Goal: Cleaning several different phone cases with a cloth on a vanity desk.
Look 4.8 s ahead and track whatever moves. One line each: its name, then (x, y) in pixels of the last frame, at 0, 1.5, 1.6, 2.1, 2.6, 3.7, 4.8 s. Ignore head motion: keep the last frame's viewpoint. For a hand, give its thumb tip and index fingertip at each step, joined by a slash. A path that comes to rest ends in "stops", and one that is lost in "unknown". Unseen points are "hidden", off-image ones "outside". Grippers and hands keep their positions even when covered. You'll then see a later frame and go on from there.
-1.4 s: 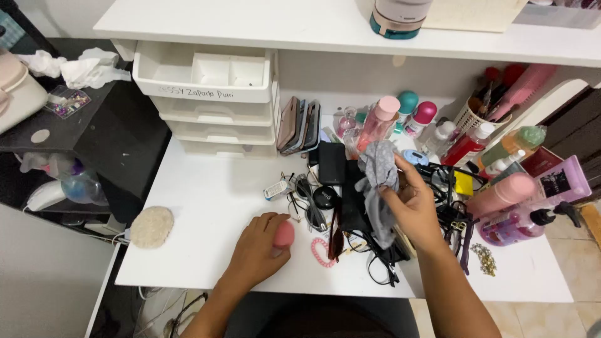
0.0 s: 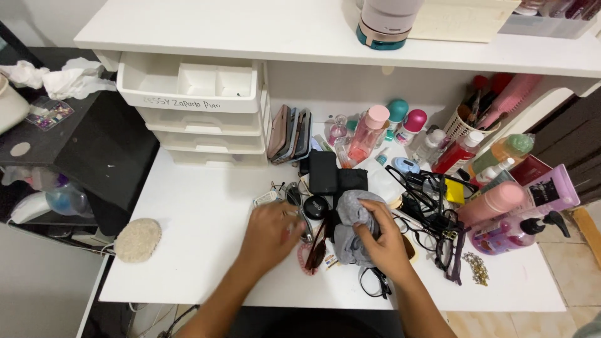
grey cleaning cloth: (353, 223) (348, 172) (352, 172) (324, 176) (316, 188) (316, 204) (353, 203)
pink phone case: (277, 132) (325, 197) (322, 195) (319, 223) (301, 172) (312, 185) (318, 200)
round pink makeup puff: (285, 235) (278, 221) stops
left hand: (301, 229)/(299, 223) (320, 187)/(327, 177) (313, 183)/(327, 179) (307, 189)/(337, 194) (278, 166)/(319, 166) (294, 174)/(332, 179) (300, 166)/(311, 155)
right hand: (357, 226)/(359, 203) (333, 182)/(341, 166) (346, 181)/(351, 168) (319, 209)/(310, 192) (302, 231)/(305, 221) (318, 210)/(314, 197) (370, 178)/(367, 166)

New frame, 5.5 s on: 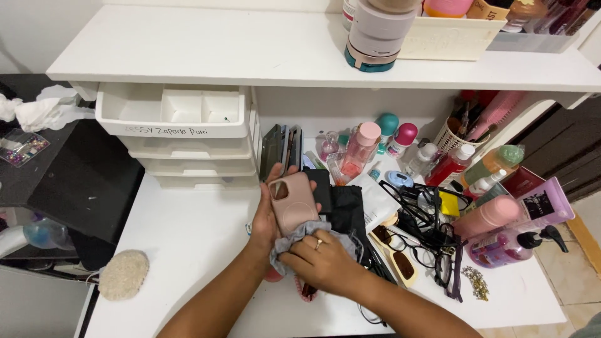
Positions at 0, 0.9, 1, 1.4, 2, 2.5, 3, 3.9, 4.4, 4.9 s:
grey cleaning cloth: (308, 240) (317, 226) (325, 205) (314, 249) (317, 231) (343, 240) (321, 245) (314, 226) (307, 224) (311, 231)
pink phone case: (295, 207) (298, 222) (313, 239) (303, 212) (327, 215) (309, 226) (286, 205) (235, 248) (225, 246) (225, 246)
dark olive phone case: (270, 150) (270, 150) (270, 150) (270, 150) (270, 150) (270, 150) (270, 150) (270, 150) (267, 160) (289, 161)
left hand: (263, 185)/(285, 165) (267, 189)/(297, 175) (290, 203)/(318, 192) (277, 193)/(301, 173) (307, 205)/(327, 192) (282, 193)/(309, 181) (248, 177)/(276, 164) (206, 248)/(212, 215) (265, 225)/(261, 201) (272, 186)/(270, 177)
right hand: (296, 265)/(284, 253) (318, 237)/(306, 227) (325, 223)/(320, 210) (292, 285)/(277, 277) (301, 276)/(287, 260) (326, 212)/(319, 196) (292, 281)/(279, 277) (297, 194)/(305, 183) (277, 182)/(279, 174) (302, 194)/(307, 188)

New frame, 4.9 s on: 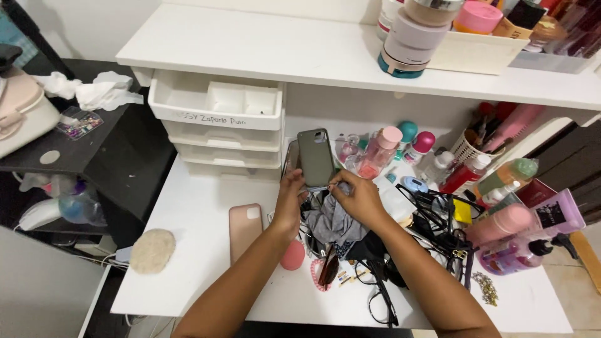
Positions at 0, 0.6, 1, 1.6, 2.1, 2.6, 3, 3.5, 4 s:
grey cleaning cloth: (334, 223) (351, 228) (364, 237) (318, 202) (324, 213) (341, 224) (383, 208) (352, 226) (334, 234)
dark olive phone case: (316, 158) (333, 166) (324, 201) (317, 178) (314, 183) (326, 211) (325, 194) (333, 212) (323, 191)
left hand: (299, 180)/(297, 172) (315, 190)/(316, 176) (302, 179)/(333, 175) (298, 188)/(329, 187) (296, 187)/(334, 192) (320, 199)/(344, 192) (314, 188)/(319, 179) (326, 209)/(353, 211) (296, 182)/(342, 183)
right hand: (329, 188)/(334, 183) (362, 193)/(363, 191) (367, 214)/(365, 210) (320, 246)/(304, 219) (326, 236)/(312, 220) (345, 222)/(340, 206) (406, 190)/(408, 175) (353, 213)/(341, 199) (318, 251)/(298, 241)

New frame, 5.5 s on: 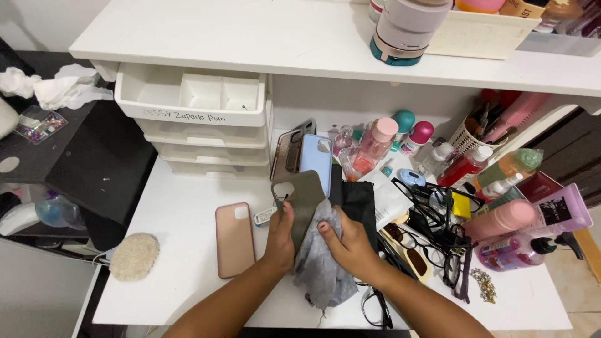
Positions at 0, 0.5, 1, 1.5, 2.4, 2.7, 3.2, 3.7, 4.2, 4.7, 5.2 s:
grey cleaning cloth: (321, 261) (315, 228) (341, 221) (262, 246) (252, 261) (304, 257) (332, 215) (335, 234) (362, 188) (340, 205) (323, 231)
dark olive phone case: (300, 205) (295, 201) (287, 199) (230, 220) (231, 242) stops
light blue phone case: (316, 160) (316, 160) (316, 160) (316, 160) (316, 160) (316, 160) (309, 169) (310, 188) (336, 232) (325, 224) (314, 197)
left hand: (287, 205)/(306, 189) (270, 201)/(312, 199) (270, 190)/(279, 165) (218, 235)/(203, 202) (209, 254)/(206, 233) (213, 250)/(208, 230) (287, 215)/(280, 192) (286, 180)/(318, 168) (322, 217)/(352, 221) (309, 209)/(343, 210) (290, 191)/(335, 187)
right hand: (322, 225)/(323, 219) (313, 250)/(310, 219) (342, 223)/(336, 200) (263, 257)/(251, 224) (251, 271)/(244, 252) (279, 239)/(273, 231) (318, 213)/(310, 200) (332, 240)/(326, 220) (363, 217)/(359, 196) (337, 238)/(326, 221) (322, 263)/(308, 246)

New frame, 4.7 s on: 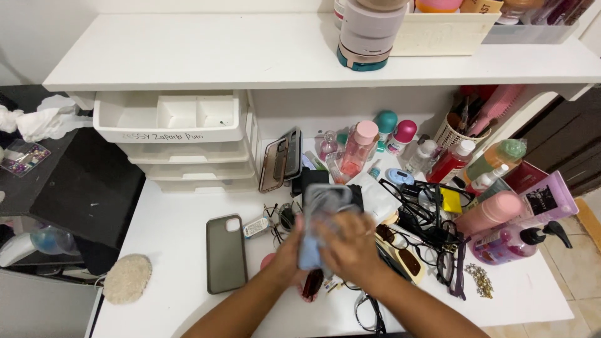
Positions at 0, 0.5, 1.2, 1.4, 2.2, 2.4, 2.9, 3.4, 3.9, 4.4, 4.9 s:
grey cleaning cloth: (325, 211) (311, 238) (364, 219) (353, 217) (338, 212) (331, 215) (369, 224) (326, 220) (322, 215) (338, 218) (329, 232)
light blue phone case: (317, 230) (302, 204) (335, 240) (335, 243) (326, 229) (312, 219) (314, 214) (307, 200) (310, 216) (328, 243) (310, 206)
left hand: (296, 217)/(331, 216) (273, 201)/(319, 193) (313, 229)/(348, 232) (317, 231)/(344, 222) (312, 219)/(330, 197) (289, 218)/(317, 196) (308, 213)/(311, 203) (276, 207)/(319, 196) (283, 209)/(324, 205) (319, 232)/(347, 231) (253, 213)/(322, 202)
right hand: (325, 244)/(311, 229) (312, 271)/(296, 255) (371, 215)/(371, 200) (359, 226)/(362, 211) (350, 216)/(343, 196) (329, 240)/(323, 220) (393, 207)/(388, 196) (312, 261)/(293, 235) (321, 247)/(310, 224) (335, 237)/(331, 209) (302, 273)/(287, 247)

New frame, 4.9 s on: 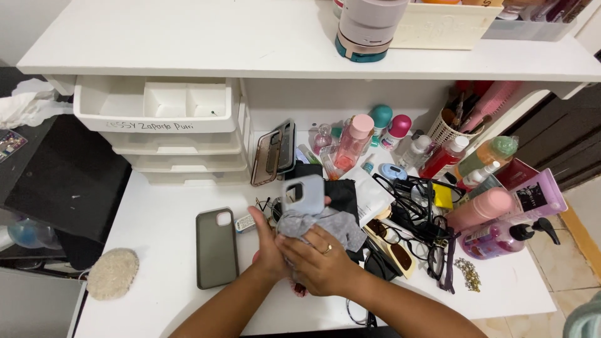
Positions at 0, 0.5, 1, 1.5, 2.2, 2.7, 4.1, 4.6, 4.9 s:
grey cleaning cloth: (324, 228) (321, 237) (336, 242) (319, 233) (304, 240) (328, 239) (303, 263) (315, 275) (305, 286)
light blue phone case: (303, 200) (313, 221) (322, 242) (294, 204) (307, 200) (304, 225) (311, 200) (263, 215) (240, 237)
left hand: (245, 207)/(317, 198) (277, 221)/(332, 223) (299, 233)/(337, 225) (266, 208)/(311, 195) (282, 205)/(318, 203) (287, 204)/(325, 202) (286, 211)/(316, 198) (247, 202)/(262, 176) (232, 218)/(233, 200)
right hand: (294, 269)/(281, 244) (311, 257)/(297, 239) (341, 219)/(341, 199) (303, 266)/(293, 227) (306, 270)/(283, 234) (326, 235)/(320, 199) (287, 282)/(278, 240) (318, 255)/(306, 245) (263, 274)/(266, 247)

